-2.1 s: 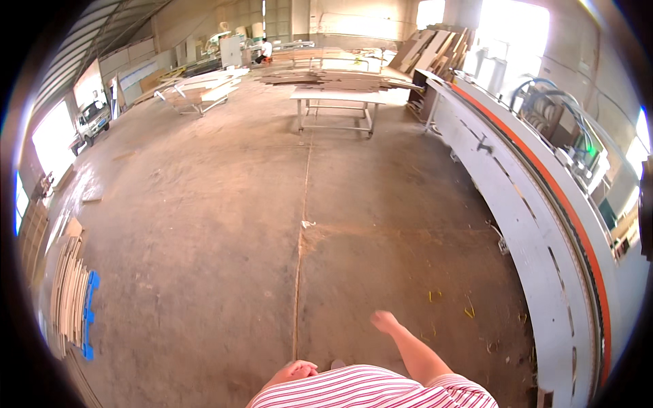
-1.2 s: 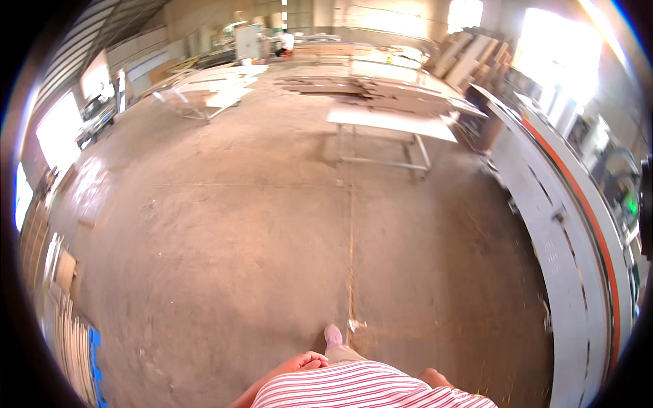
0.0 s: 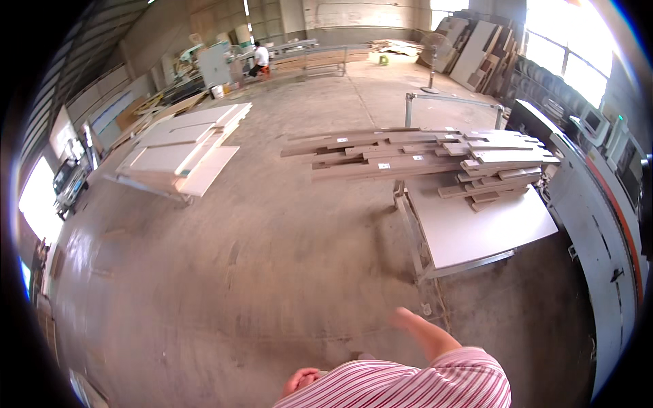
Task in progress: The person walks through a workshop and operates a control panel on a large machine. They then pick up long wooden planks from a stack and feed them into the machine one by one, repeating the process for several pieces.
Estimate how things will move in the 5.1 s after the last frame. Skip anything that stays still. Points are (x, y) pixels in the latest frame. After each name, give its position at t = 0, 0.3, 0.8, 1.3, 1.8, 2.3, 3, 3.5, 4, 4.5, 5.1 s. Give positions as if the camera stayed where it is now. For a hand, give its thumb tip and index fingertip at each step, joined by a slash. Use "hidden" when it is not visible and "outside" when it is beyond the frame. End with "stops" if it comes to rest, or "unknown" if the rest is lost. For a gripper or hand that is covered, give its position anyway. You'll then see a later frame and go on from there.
left hand: (316, 372)/(320, 369) (244, 307)/(250, 306) (236, 186)/(241, 191) (240, 142)/(242, 143) (296, 96)/(299, 99) (337, 89)/(338, 93) (412, 82)/(413, 86) (452, 89)/(451, 92) (506, 106)/(505, 108) (535, 117)/(535, 119) (556, 130)/(556, 128)
right hand: (403, 324)/(401, 323) (308, 256)/(309, 251) (270, 190)/(272, 187) (269, 136)/(272, 136) (319, 120)/(322, 123) (359, 103)/(363, 106) (425, 101)/(427, 105) (467, 103)/(467, 107) (503, 122)/(503, 125) (542, 127)/(542, 130) (583, 130)/(583, 131)

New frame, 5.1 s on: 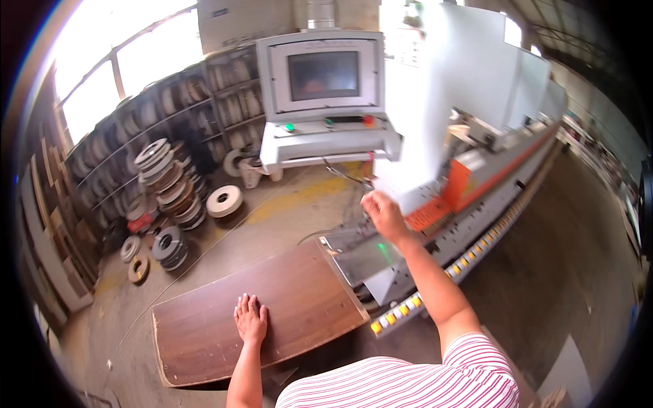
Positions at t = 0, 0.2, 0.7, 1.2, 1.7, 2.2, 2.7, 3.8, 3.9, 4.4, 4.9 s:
left hand: (263, 308)/(252, 297) (263, 309)/(254, 298) (258, 310)/(250, 299) (257, 310)/(249, 299) (256, 313)/(249, 301) (256, 310)/(250, 299) (255, 307)/(248, 296) (252, 303)/(246, 294) (250, 297)/(245, 288) (285, 318)/(283, 306) outside/(454, 407)
right hand: (365, 201)/(366, 202) (329, 142)/(333, 145) (328, 164)/(339, 175) (337, 94)/(338, 78) (328, 113)/(330, 98) (331, 112)/(333, 94) (326, 113)/(332, 94) (427, 256)/(436, 241) (417, 338)/(426, 324) outside unknown

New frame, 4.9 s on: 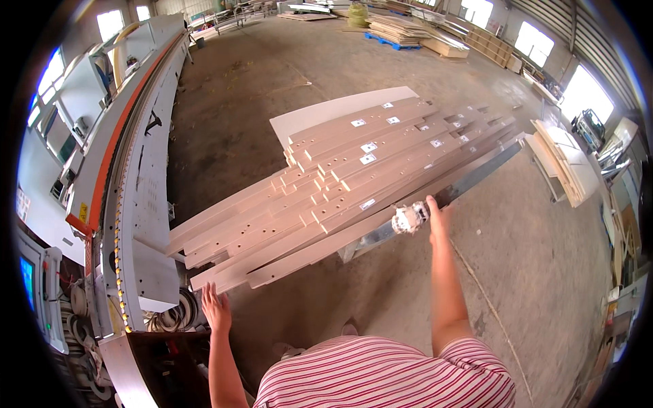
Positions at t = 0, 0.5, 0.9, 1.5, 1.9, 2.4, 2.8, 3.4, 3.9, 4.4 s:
metal cart loaded with planks: (372, 173) (355, 181) (361, 185) (361, 192) (365, 190) (359, 186) (350, 181) (353, 179) (350, 177) (341, 178)
left hand: (223, 296)/(212, 284) (236, 278)/(221, 271) (238, 280)/(222, 270) (252, 291)/(235, 279) (268, 303)/(248, 292) (262, 294)/(244, 283) (250, 274)/(233, 262) (222, 240)/(210, 227) (217, 243)/(205, 228) (221, 255)/(213, 230)
right hand: (430, 197)/(440, 196) (432, 195)/(430, 200) (433, 198)/(433, 205) (442, 196)/(440, 203) (448, 195)/(448, 202) (447, 198)/(445, 205) (435, 204)/(431, 211) (415, 218)/(411, 223) (417, 223)/(412, 229) (367, 202)/(367, 182)

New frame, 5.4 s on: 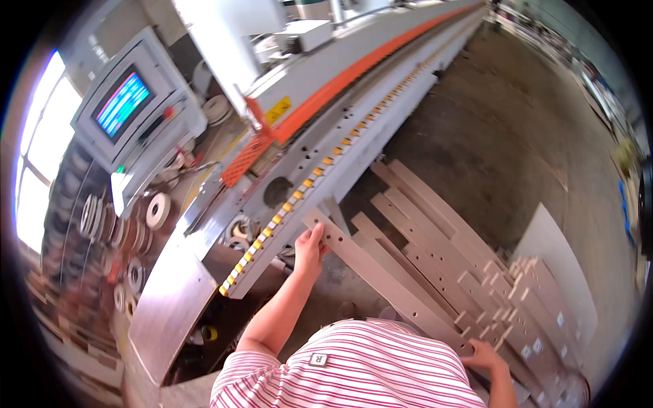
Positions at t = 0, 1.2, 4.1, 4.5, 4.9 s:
long wooden plank with drilled holes: (393, 288) (377, 239) (376, 240) (376, 243) (454, 296)
left hand: (319, 225)/(325, 228) (300, 206)/(291, 204) unknown
right hand: (455, 363)/(469, 349) (439, 289)/(455, 273) (432, 284)/(443, 250) (438, 293)/(443, 270) (549, 271)/(556, 267)

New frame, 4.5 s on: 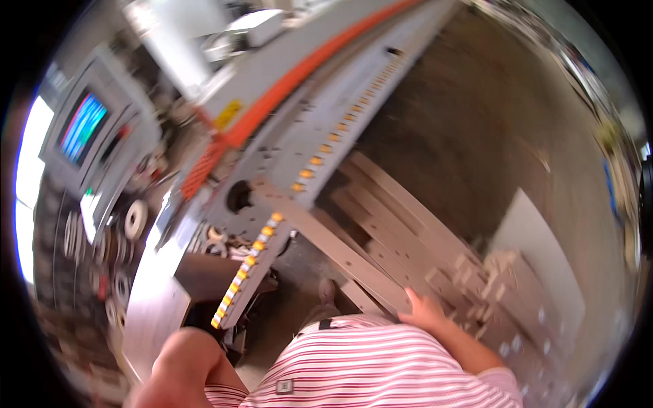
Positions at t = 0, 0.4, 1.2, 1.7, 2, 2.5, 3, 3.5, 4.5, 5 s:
metal cart loaded with planks: (485, 296) (485, 296) (528, 318) (522, 316) (518, 314) (506, 319) (461, 249) stops
long wooden plank with drilled holes: (342, 250) (420, 309) (419, 316) (419, 316) (419, 316) (419, 316) (419, 316) (349, 236) (367, 263) (296, 228)
left hand: (138, 405)/(114, 401) (324, 215)/(332, 197) (395, 184)/(389, 177) (393, 186)/(387, 179) (390, 189)/(385, 181) (388, 192)/(391, 178) (311, 263)/(310, 249) (256, 197)/(259, 199) (221, 183)/(232, 180) (231, 185)/(242, 185)
right hand: (397, 315)/(404, 288) (520, 298)/(529, 291) outside outside outside outside (474, 348)/(496, 330) (416, 295)/(430, 274) (358, 263)/(363, 241) (353, 280)/(354, 246)

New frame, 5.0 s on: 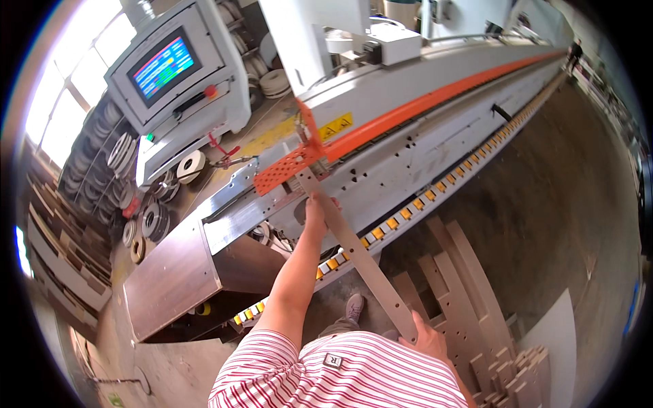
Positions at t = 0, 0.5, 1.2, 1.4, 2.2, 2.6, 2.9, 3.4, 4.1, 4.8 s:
long wooden plank with drilled holes: (369, 270) (362, 264) (367, 258) (369, 254) (480, 261) (577, 316) stops
long plain wooden plank: hidden hidden hidden hidden hidden (531, 405) outside (500, 386) (375, 275) (365, 263)
left hand: (315, 191)/(325, 195) (311, 191)/(321, 197) (312, 189)/(326, 195) (312, 188)/(326, 194) (358, 167)/(365, 167) (372, 234)/(371, 224) (400, 295)/(406, 289) (421, 312)/(420, 305) (322, 195)/(326, 197) (313, 187)/(323, 194)
right hand: (401, 341)/(416, 311) (400, 344)/(414, 313) (406, 340)/(417, 310) (409, 338)/(419, 307) (456, 287)/(470, 263) (519, 382)/(530, 373) (499, 391)/(510, 378) (428, 340)/(433, 334) (430, 332)/(433, 340) (420, 323)/(425, 330)

